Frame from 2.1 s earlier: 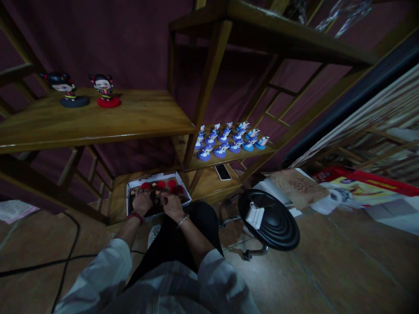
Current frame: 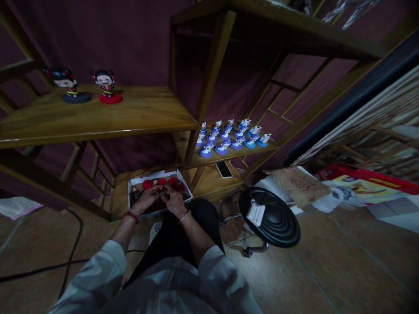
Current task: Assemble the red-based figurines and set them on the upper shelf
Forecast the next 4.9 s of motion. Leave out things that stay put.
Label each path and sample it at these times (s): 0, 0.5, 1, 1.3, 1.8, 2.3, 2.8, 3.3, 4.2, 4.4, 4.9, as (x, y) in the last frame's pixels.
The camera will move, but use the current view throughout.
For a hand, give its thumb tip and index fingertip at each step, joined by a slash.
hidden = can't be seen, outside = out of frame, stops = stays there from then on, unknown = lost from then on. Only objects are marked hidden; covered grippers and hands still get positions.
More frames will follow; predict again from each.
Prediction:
black-haired doll figurine in red outfit: (162, 191) (167, 191) (168, 191) (167, 191) (167, 191) (168, 190) (168, 191) (170, 189) (176, 191) (178, 191) (183, 192)
round red figurine base: hidden hidden hidden hidden hidden hidden hidden (149, 187) (164, 193) (167, 194) (172, 195)
left hand: (160, 195)/(165, 188) (145, 189)/(148, 186) (148, 189)/(150, 182) (149, 189)/(149, 184) (151, 188)/(147, 183) (153, 188)/(148, 184) (151, 186)/(150, 186) (153, 190)/(152, 182) unknown
right hand: (164, 197)/(162, 187) (167, 194)/(169, 183) (168, 194)/(166, 186) (167, 194)/(166, 187) (167, 194)/(166, 187) (167, 194)/(166, 187) (167, 194)/(166, 186) (168, 192)/(168, 185) (176, 190)/(179, 186) (176, 191)/(180, 187) (182, 194)/(186, 187)

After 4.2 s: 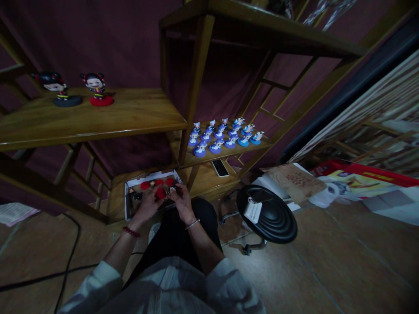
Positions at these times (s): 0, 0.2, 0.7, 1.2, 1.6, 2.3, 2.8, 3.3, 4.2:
black-haired doll figurine in red outfit: (172, 191) (174, 191) (178, 192) (184, 194) (186, 195) (189, 196) (191, 199) stops
round red figurine base: (160, 193) (163, 195) (168, 195) (172, 198) (174, 199) (178, 201) (178, 203) (180, 205) (180, 206)
right hand: (171, 189)/(175, 186) (172, 190)/(176, 187) (177, 194)/(182, 186) (181, 196)/(184, 188) (183, 198)/(187, 190) (186, 199)/(190, 191) (187, 202)/(190, 194) (186, 205)/(190, 196) (186, 205)/(188, 196)

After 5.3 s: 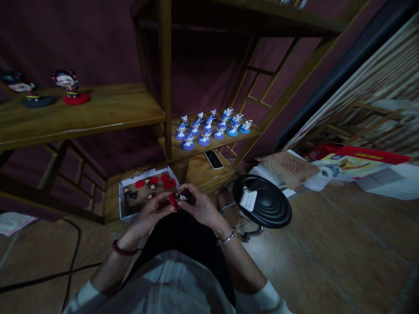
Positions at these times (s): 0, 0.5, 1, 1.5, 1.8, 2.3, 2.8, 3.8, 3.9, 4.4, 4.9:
black-haired doll figurine in red outfit: (181, 198) (183, 200) (183, 202) (183, 203) (184, 202) (184, 198) (179, 191) (171, 185) (170, 186) (165, 181) (155, 173)
round red figurine base: (173, 201) (174, 203) (173, 205) (174, 208) (175, 205) (175, 202) (174, 199) (169, 195) (169, 195) (165, 191) (155, 183)
left hand: (176, 207)/(178, 197) (177, 209)/(178, 199) (177, 209)/(177, 208) (178, 208)/(178, 210) (180, 211)/(179, 201) (178, 204)/(180, 195) (171, 201)/(174, 190) (167, 197)/(166, 185) (167, 197)/(166, 184) (163, 193)/(162, 180) (153, 187)/(150, 171)
right hand: (179, 202)/(178, 191) (180, 204)/(178, 198) (181, 206)/(177, 201) (180, 208)/(177, 203) (181, 206)/(177, 200) (182, 202)/(177, 192) (182, 197)/(180, 180) (172, 195)/(172, 181) (171, 196)/(172, 181) (165, 198)/(167, 176) (153, 192)/(153, 169)

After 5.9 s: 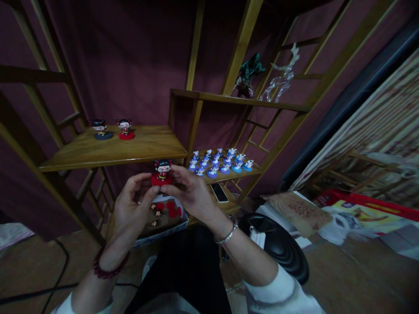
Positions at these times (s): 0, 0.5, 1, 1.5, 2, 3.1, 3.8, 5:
black-haired doll figurine in red outfit: (163, 169) (154, 140) (150, 135) (147, 133) (148, 129) (149, 128) (150, 128) (148, 125)
round red figurine base: (162, 181) (153, 153) (151, 146) (151, 142) (150, 138) (150, 136) (150, 136) hidden
left hand: (158, 186)/(151, 176) (149, 163)/(147, 147) (148, 157)/(147, 141) (150, 153)/(145, 140) (160, 156)/(148, 140) (166, 150)/(151, 143) (166, 150)/(152, 144) (160, 151)/(160, 144)
right hand: (160, 188)/(160, 170) (149, 157)/(151, 142) (146, 149)/(147, 137) (144, 144)/(145, 135) (148, 138)/(147, 129) (150, 136)/(150, 128) (148, 136)/(149, 131) (157, 135)/(150, 126)

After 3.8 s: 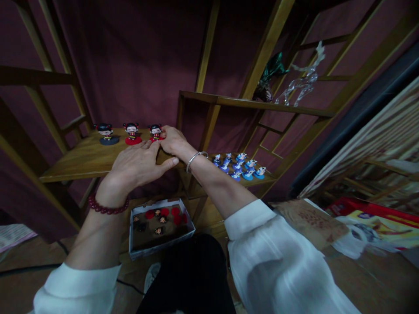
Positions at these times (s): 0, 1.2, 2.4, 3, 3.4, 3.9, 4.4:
black-haired doll figurine in red outfit: (159, 231) (159, 231) hidden (163, 233) (163, 232) (162, 231) (166, 225)
left hand: (176, 159)/(160, 151) (169, 160)/(169, 152) (155, 230)/(154, 228) (151, 229)/(147, 226) (152, 221)/(150, 220) (151, 226)/(155, 219) (161, 223)/(165, 217)
right hand: (156, 141)/(156, 136) (166, 142)/(159, 132) (163, 224)/(157, 221) (165, 231)/(160, 231) (165, 234)/(161, 233) (167, 233)/(164, 231) (168, 223)/(165, 218)

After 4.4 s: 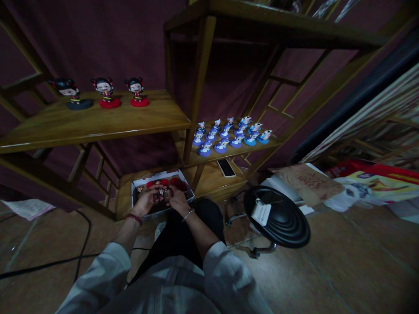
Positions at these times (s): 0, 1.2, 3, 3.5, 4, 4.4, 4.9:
black-haired doll figurine in red outfit: (166, 193) (170, 191) (181, 187) (181, 187) (182, 184) (183, 186) (187, 189)
left hand: (160, 192)/(164, 187) (168, 188)/(170, 187) unknown
right hand: (168, 191)/(166, 187) (168, 196)/(169, 192) (176, 186)/(177, 185) (176, 185)/(179, 183) (179, 183)/(178, 182) (180, 184)/(179, 184) (187, 189)/(186, 188)

